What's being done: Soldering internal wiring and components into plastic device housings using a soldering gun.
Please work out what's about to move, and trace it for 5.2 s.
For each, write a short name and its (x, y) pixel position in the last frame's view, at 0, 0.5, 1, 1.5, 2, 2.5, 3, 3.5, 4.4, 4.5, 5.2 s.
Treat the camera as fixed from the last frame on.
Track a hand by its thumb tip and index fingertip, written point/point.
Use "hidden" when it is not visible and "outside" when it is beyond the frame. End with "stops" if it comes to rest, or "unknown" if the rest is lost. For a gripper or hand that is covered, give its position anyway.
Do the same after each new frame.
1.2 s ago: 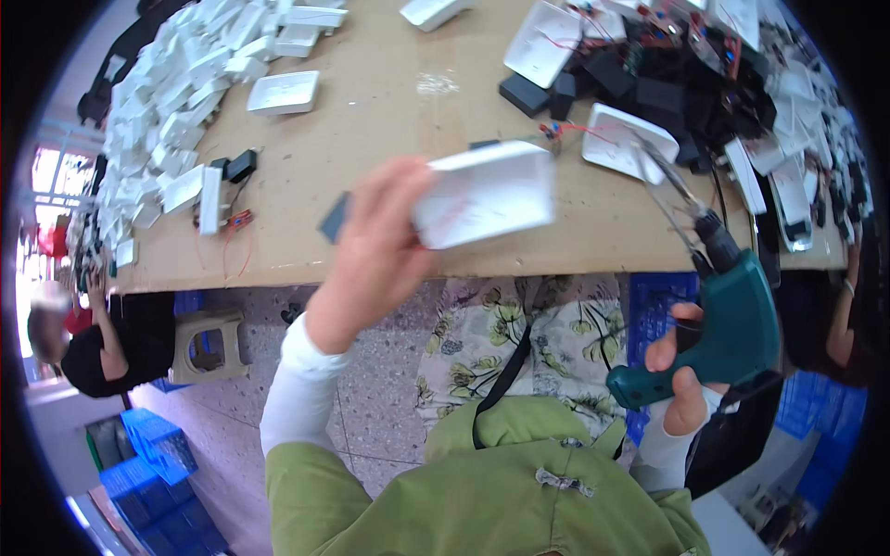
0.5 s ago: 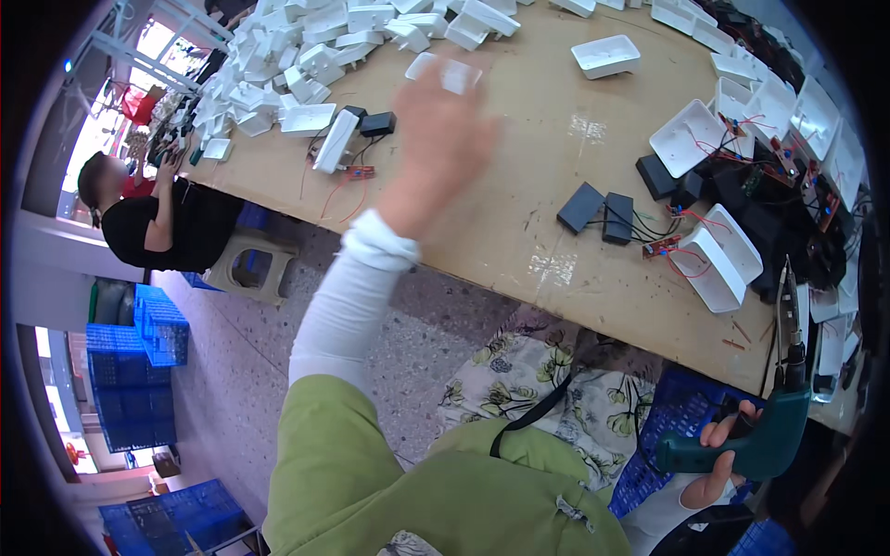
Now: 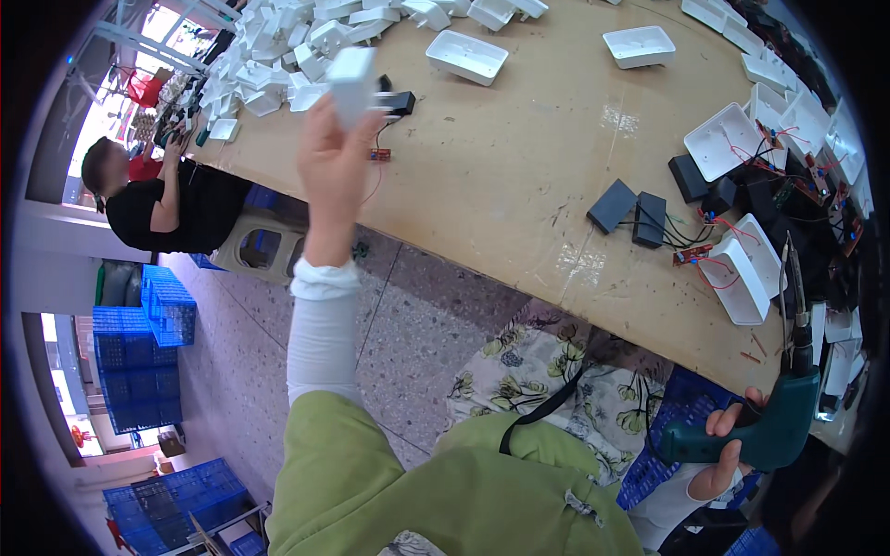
teal soldering gun: (782, 421) (757, 387) (698, 247) (694, 317) (697, 272) (687, 279) (677, 286) (700, 313) (658, 409) (658, 407) (654, 396)
white plastic housing: (352, 83) (577, 231) (584, 229) (571, 246) (581, 253) (575, 248) (573, 248) (577, 244) stops
black box with wired circuit board: (384, 83) (441, 140) (442, 139) (451, 187) stops
left hand: (378, 112)/(369, 97) (530, 231)/(537, 185) (548, 183)/(556, 170) (524, 277)/(530, 266) (524, 273)/(546, 259) (532, 279)/(554, 263) (539, 274)/(551, 266) (548, 250)/(548, 247) stops
right hand: (734, 438)/(772, 392) (704, 421)/(741, 355) (674, 300)/(671, 223) (629, 367)/(657, 277) (658, 316)/(674, 247) unknown

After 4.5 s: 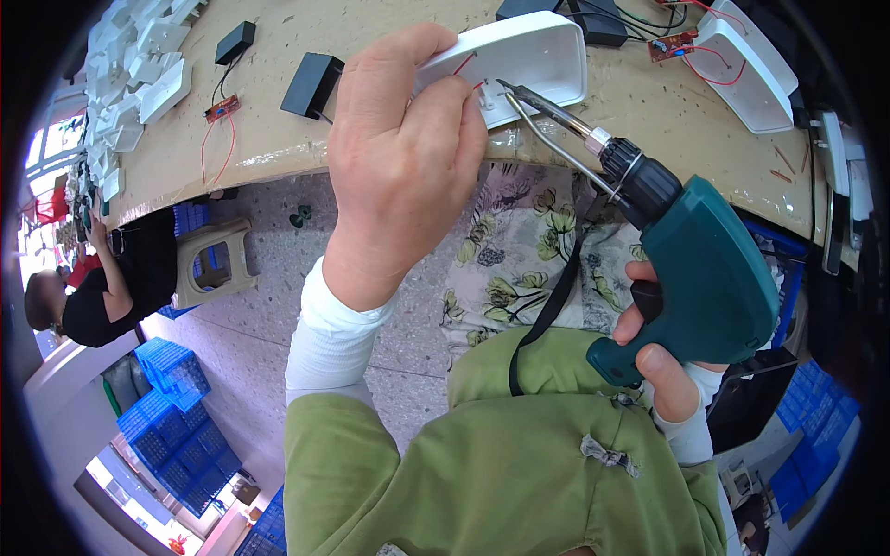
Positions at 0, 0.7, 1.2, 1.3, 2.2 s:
right hand: (650, 348)/(670, 239) (643, 339)/(662, 233) (644, 341)/(664, 235) (641, 339)/(662, 235) (634, 338)/(651, 252)

